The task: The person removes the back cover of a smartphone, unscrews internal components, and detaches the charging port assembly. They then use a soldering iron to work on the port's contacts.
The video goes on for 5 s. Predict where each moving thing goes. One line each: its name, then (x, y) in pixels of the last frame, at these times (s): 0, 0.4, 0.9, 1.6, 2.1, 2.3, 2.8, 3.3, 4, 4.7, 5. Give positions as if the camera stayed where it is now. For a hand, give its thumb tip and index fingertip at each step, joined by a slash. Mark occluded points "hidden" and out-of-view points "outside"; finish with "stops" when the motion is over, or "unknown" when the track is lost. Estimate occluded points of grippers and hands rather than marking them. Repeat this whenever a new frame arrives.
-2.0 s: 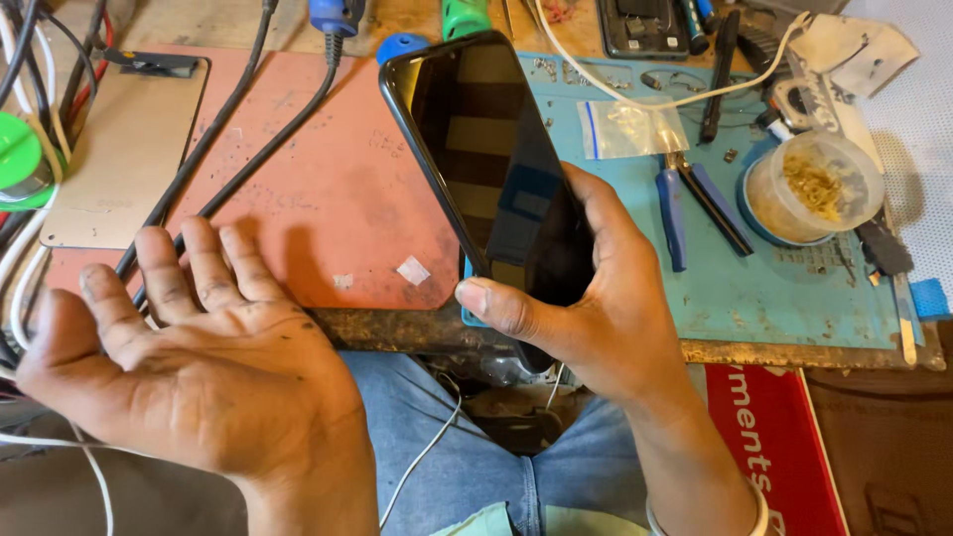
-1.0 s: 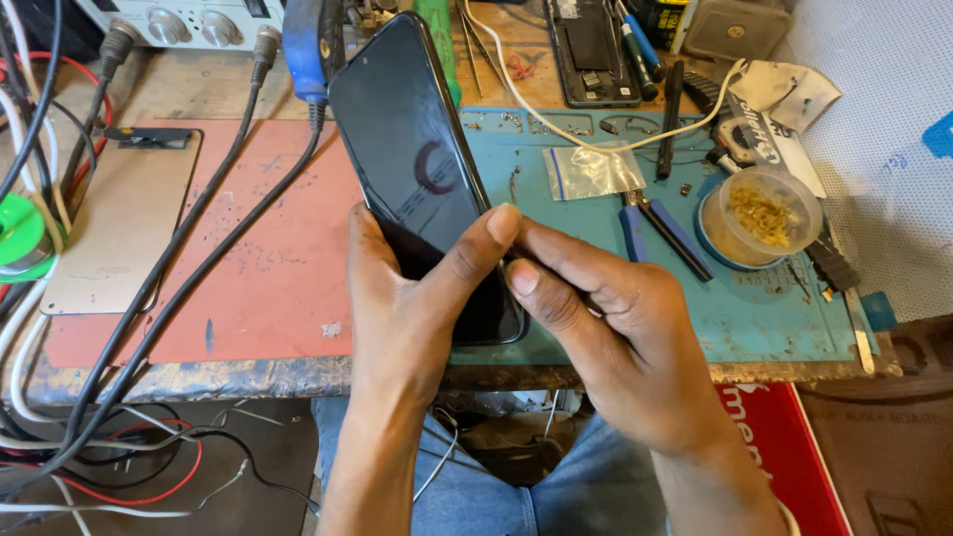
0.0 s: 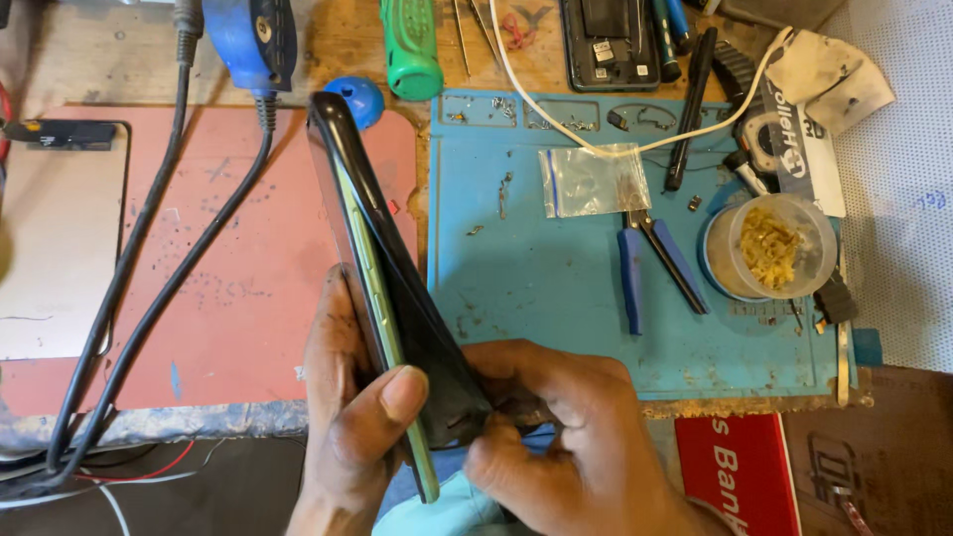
smartphone: (372, 298) (425, 384) (398, 391) (200, 273) (288, 269) (294, 285) (485, 365) (354, 252) (317, 228) (334, 215) (361, 211)
black protective phone case: (417, 305) (427, 407) (450, 384) (582, 323) (574, 337) (542, 357) stops
light green phone back cover: (380, 305) (391, 341) (407, 391) (200, 273) (288, 269) (294, 285) (560, 292) (362, 246) (350, 220) (384, 201) hidden
left hand: (420, 381)/(401, 285) (473, 472)/(354, 332) (410, 450)/(384, 280) (159, 316)/(200, 200) (183, 302)/(320, 203) (214, 310)/(346, 239) (449, 426)/(376, 233) (361, 276)/(322, 180) (402, 263)/(265, 141) (431, 245)/(288, 123) (459, 230)/(272, 124)
right hand: (483, 440)/(460, 364) (515, 358)/(496, 276) (539, 260)/(515, 223) (685, 282)/(703, 234) (641, 322)/(665, 283) (479, 404)/(474, 353) (502, 430)/(533, 301) (435, 362)/(467, 311) (471, 343)/(463, 304) (481, 320)/(478, 287) (488, 313)/(493, 271)

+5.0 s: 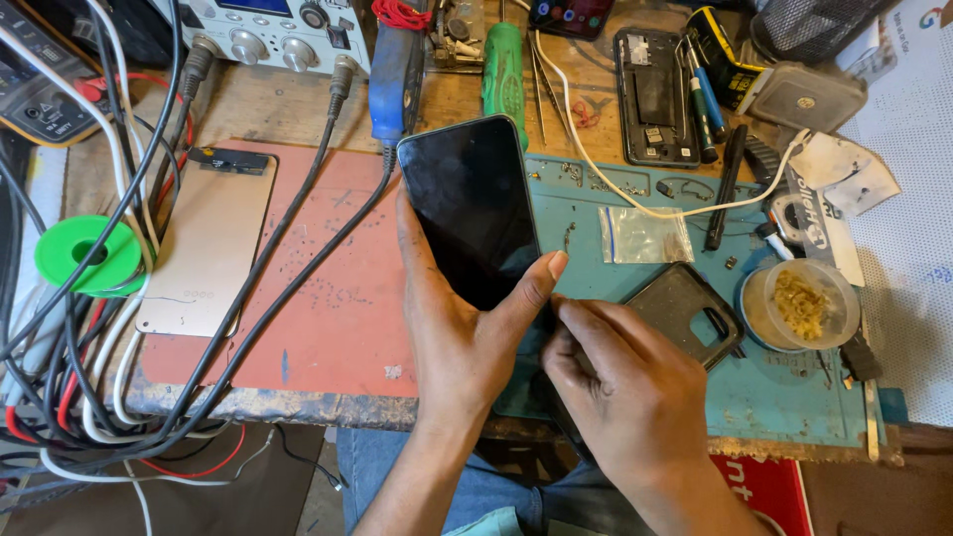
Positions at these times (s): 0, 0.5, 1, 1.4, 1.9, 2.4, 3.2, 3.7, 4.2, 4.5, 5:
smartphone: (476, 238) (466, 233) (461, 234) (462, 236) (446, 236) (410, 266) (411, 262) (448, 253) (462, 249) (475, 250) (487, 254)
black protective phone case: (667, 320) (667, 320) (667, 320) (667, 320) (667, 320) (667, 320) (634, 204) (623, 211) stops
light green phone back cover: hidden hidden hidden hidden hidden (417, 261) (419, 261) (482, 246) hidden hidden hidden
SIM tray with red and white card: hidden hidden (553, 321) (554, 322) (627, 374) (622, 372) (604, 203) stops
left hand: (555, 259)/(419, 167) (545, 258)/(419, 168) (539, 253)/(427, 164) (544, 261)/(425, 167) (527, 263)/(410, 170) (442, 278)/(391, 214) (436, 275)/(393, 216) (510, 279)/(412, 180) (535, 275)/(417, 173) (546, 280)/(420, 179) (553, 285)/(443, 185)
right hand: (560, 337)/(570, 300) (567, 333)/(564, 310) (580, 330)/(572, 309) (572, 344)/(569, 315) (643, 380)/(643, 353) (651, 424)/(640, 386) (622, 273)/(606, 238) (554, 357)/(548, 316) (558, 350)/(555, 311) (558, 353)/(559, 316) (564, 358)/(564, 324)

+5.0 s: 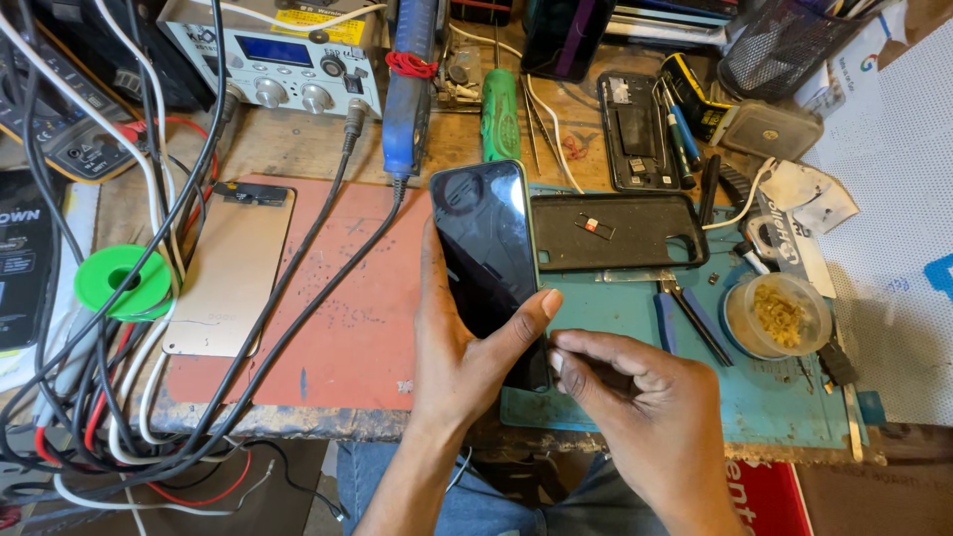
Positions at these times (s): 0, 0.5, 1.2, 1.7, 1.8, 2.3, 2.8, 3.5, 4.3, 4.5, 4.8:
smartphone: (491, 272) (495, 276) (539, 300) (576, 360) (574, 361) (557, 260) (465, 295) (522, 343) (486, 281) stops
light green phone back cover: hidden hidden hidden hidden hidden hidden (490, 289) (500, 283) (513, 276) (509, 279) (518, 275)
left hand: (553, 298)/(450, 211) (555, 298)/(453, 208) (587, 354)/(491, 216) (556, 421)/(580, 267) (551, 430)/(586, 274) (515, 292)/(395, 173) (515, 296)/(397, 213) (559, 396)/(470, 239) (536, 310)/(440, 194) (529, 308)/(440, 202) (532, 310)/(451, 196)
right hand: (566, 369)/(564, 337) (568, 366)/(567, 336) (629, 245)/(636, 186) (669, 318)/(652, 260) (664, 323)/(644, 276) (674, 319)/(688, 287) (541, 410)/(556, 361) (584, 311)/(600, 234) (580, 387)/(564, 344) (559, 397)/(554, 342) (554, 401)/(551, 334)

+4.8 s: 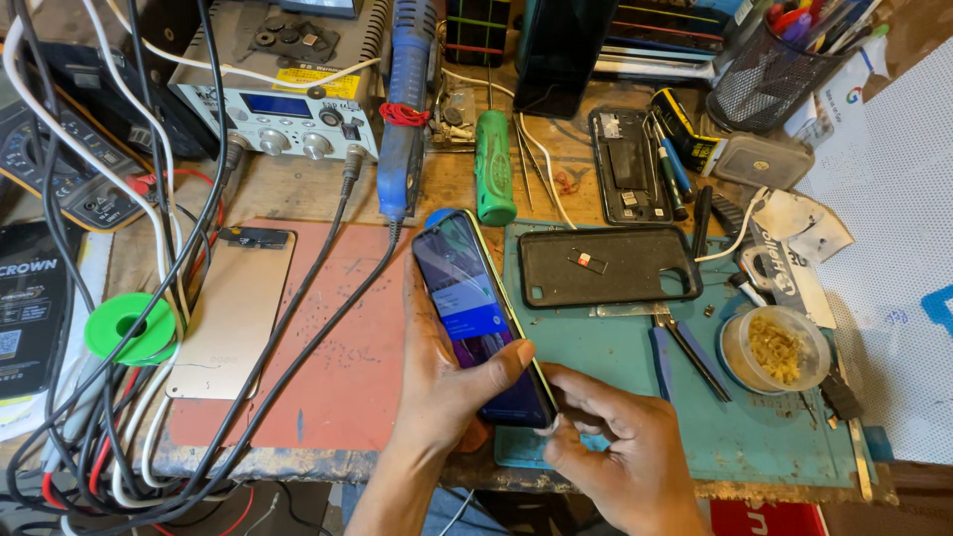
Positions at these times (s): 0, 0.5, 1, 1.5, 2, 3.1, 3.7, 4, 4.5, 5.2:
smartphone: (482, 317) (482, 318) (507, 350) (538, 348) (473, 325) (400, 358) (420, 359) (421, 355) (461, 364) (504, 364)
light green phone back cover: (512, 313) (512, 311) (509, 315) (506, 320) (503, 324) (538, 307) (618, 246) stops
pair of black soldering station cables: (289, 348) (289, 348) (289, 348) (289, 348) (289, 348) (289, 348) (289, 348) (289, 348) (289, 348) (270, 318)
left hand: (524, 351)/(444, 237) (515, 344)/(439, 237) (543, 391)/(454, 241) (535, 437)/(485, 252) (494, 344)/(462, 244) (354, 358)/(415, 275) (368, 356)/(436, 281) (392, 366)/(435, 300) (446, 391)/(453, 343) (274, 335)/(255, 298)
right hand: (553, 438)/(548, 369) (552, 425)/(550, 361) (601, 345)/(597, 280) (615, 300)/(606, 265) (545, 402)/(534, 338) (597, 371)/(591, 334) (676, 294)/(687, 270) (561, 394)/(595, 318) (506, 454)/(539, 336) (541, 438)/(565, 319)

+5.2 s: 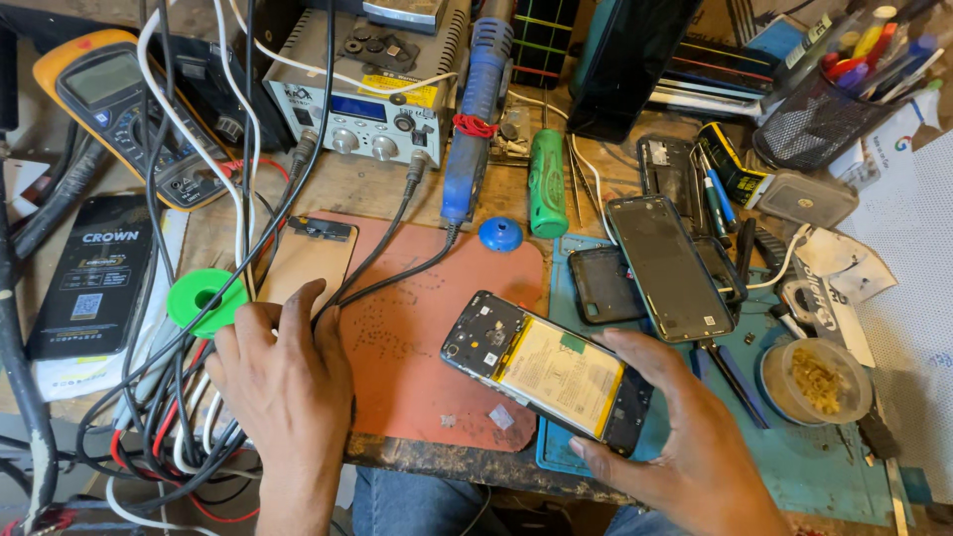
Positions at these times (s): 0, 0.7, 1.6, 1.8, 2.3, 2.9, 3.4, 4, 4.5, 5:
smartphone: (546, 372) (493, 385) (464, 383) (466, 385) (463, 384) (463, 366) (456, 359) stops
teal precision screwdriver: (713, 201) (713, 201) (713, 201) (713, 201) (709, 201) (753, 192) (693, 341) (632, 348) (576, 297) (551, 299)
pair of black soldering station cables: (331, 305) (349, 336) stops
left hand: (328, 323)/(315, 285) (487, 515)/(463, 439) (471, 434)/(442, 357) (469, 436)/(440, 357) (473, 434)/(442, 355) (467, 412)/(441, 344) (540, 415)/(493, 317) (515, 417)/(476, 342) (501, 421)/(466, 367) (499, 420)/(468, 367)
right hand: (579, 447)/(610, 334) (534, 452)/(551, 337) (695, 435)/(662, 398) (744, 249)/(745, 232) (714, 233)/(734, 236) (774, 178)/(785, 165) (728, 345)/(779, 299) (610, 383)/(680, 319) (561, 330)/(615, 262) (543, 323)/(573, 270)

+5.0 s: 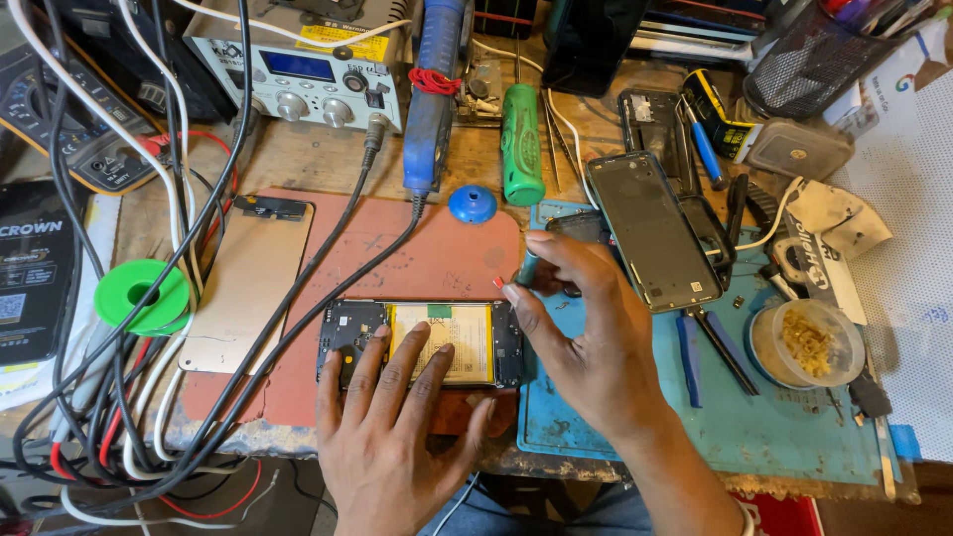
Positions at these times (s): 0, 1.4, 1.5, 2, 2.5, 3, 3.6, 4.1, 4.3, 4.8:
teal precision screwdriver: (527, 271) (543, 265) (548, 269) (539, 278) (592, 258) (863, 280) (552, 267) (520, 267) (523, 258) (518, 253)
left hand: (478, 400)/(442, 347) (511, 314)/(499, 295) (508, 321)/(503, 296) (514, 313)/(494, 296) (521, 325)/(502, 298) (634, 266)/(648, 242) (438, 331)/(439, 299) (488, 361)/(477, 337) (527, 405)/(501, 383) (512, 416)/(503, 389)
right hand: (519, 298)/(548, 239) (512, 293)/(557, 228) (524, 293)/(563, 230) (514, 306)/(559, 249) (568, 287)/(644, 221) (823, 286)/outside (536, 298)/(598, 235) (508, 292)/(555, 230) (512, 279)/(554, 220) (505, 283)/(552, 211)

